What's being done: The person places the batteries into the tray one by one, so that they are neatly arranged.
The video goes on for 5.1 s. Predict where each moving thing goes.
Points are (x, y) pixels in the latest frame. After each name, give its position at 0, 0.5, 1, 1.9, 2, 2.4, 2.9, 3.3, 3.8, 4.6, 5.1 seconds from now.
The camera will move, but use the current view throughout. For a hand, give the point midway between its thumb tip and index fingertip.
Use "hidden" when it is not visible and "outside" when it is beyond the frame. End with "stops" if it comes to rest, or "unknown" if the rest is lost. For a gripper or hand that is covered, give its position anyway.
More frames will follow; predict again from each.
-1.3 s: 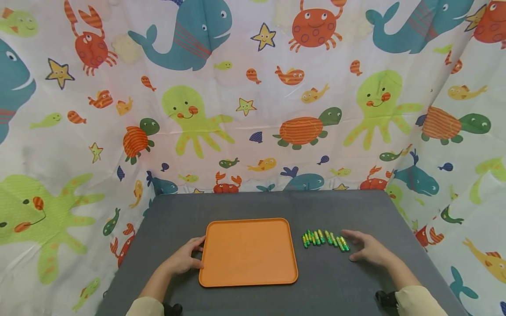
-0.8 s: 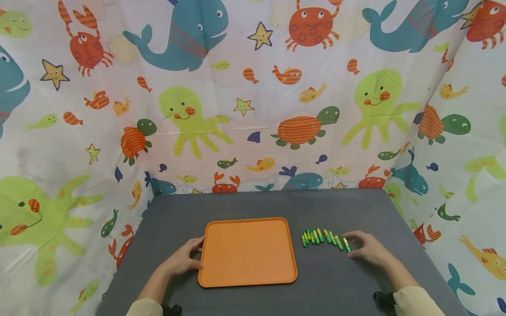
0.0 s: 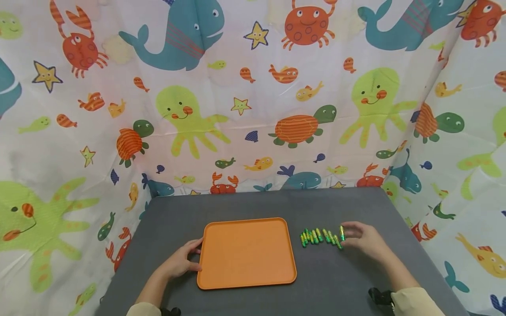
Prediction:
green and yellow battery: (342, 233) (326, 225) (306, 222) (282, 221) (280, 220) (272, 220) (261, 220) (253, 223) (244, 222) (232, 235) (228, 242)
right hand: (341, 231) (324, 224) (306, 222) (281, 220) (280, 220) (272, 220) (261, 220) (254, 223) (244, 222) (233, 235) (230, 242)

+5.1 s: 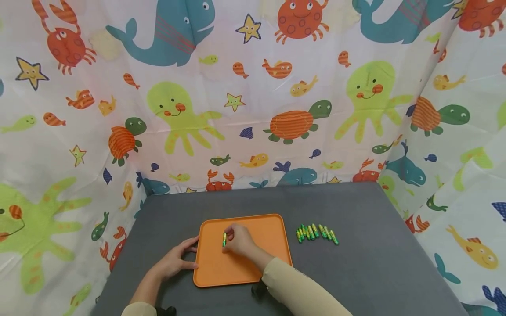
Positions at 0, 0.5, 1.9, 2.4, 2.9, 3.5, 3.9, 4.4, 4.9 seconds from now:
right hand: (226, 240) (225, 240) (231, 223) (245, 223) (259, 226) (279, 224) (295, 219) (313, 221) (328, 230)

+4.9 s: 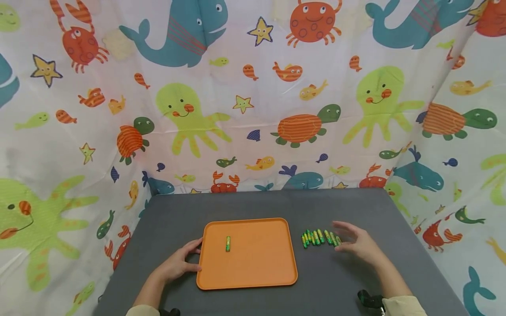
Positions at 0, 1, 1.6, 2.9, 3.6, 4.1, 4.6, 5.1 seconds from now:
green and yellow battery: (339, 241) (339, 244) (342, 239) (329, 220) (307, 218) (290, 217) (274, 218) (261, 222)
right hand: (335, 234) (336, 243) (339, 236) (326, 218) (305, 217) (289, 217) (273, 218) (259, 222)

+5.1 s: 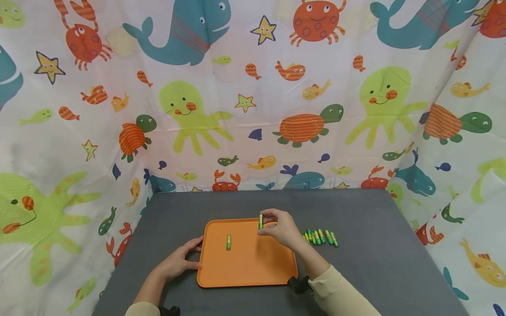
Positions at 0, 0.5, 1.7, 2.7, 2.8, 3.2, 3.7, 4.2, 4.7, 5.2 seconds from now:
green and yellow battery: (261, 222) (248, 228) (233, 241) stops
right hand: (260, 222) (249, 227) (233, 242) (239, 240) (241, 239) (253, 230) (279, 218) (300, 217) (324, 223) (330, 235)

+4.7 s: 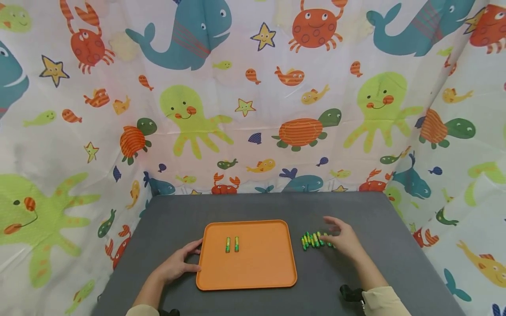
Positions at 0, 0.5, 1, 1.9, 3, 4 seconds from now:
green and yellow battery: (332, 242) (332, 242) (333, 242) (335, 232) (297, 224) (274, 225)
right hand: (323, 226) (328, 237) (330, 241) (333, 229) (296, 222) (273, 224)

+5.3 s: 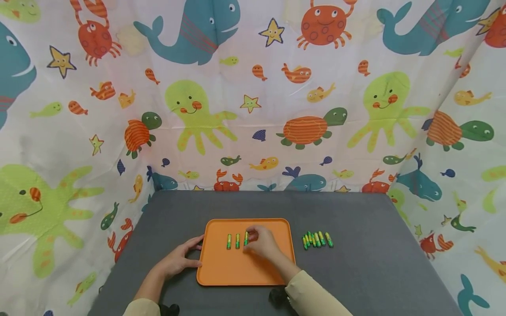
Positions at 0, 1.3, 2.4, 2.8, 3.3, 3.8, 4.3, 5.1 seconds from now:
right hand: (246, 238) (238, 242) (248, 235) (258, 227) (274, 220) (291, 223) (307, 228) (327, 232)

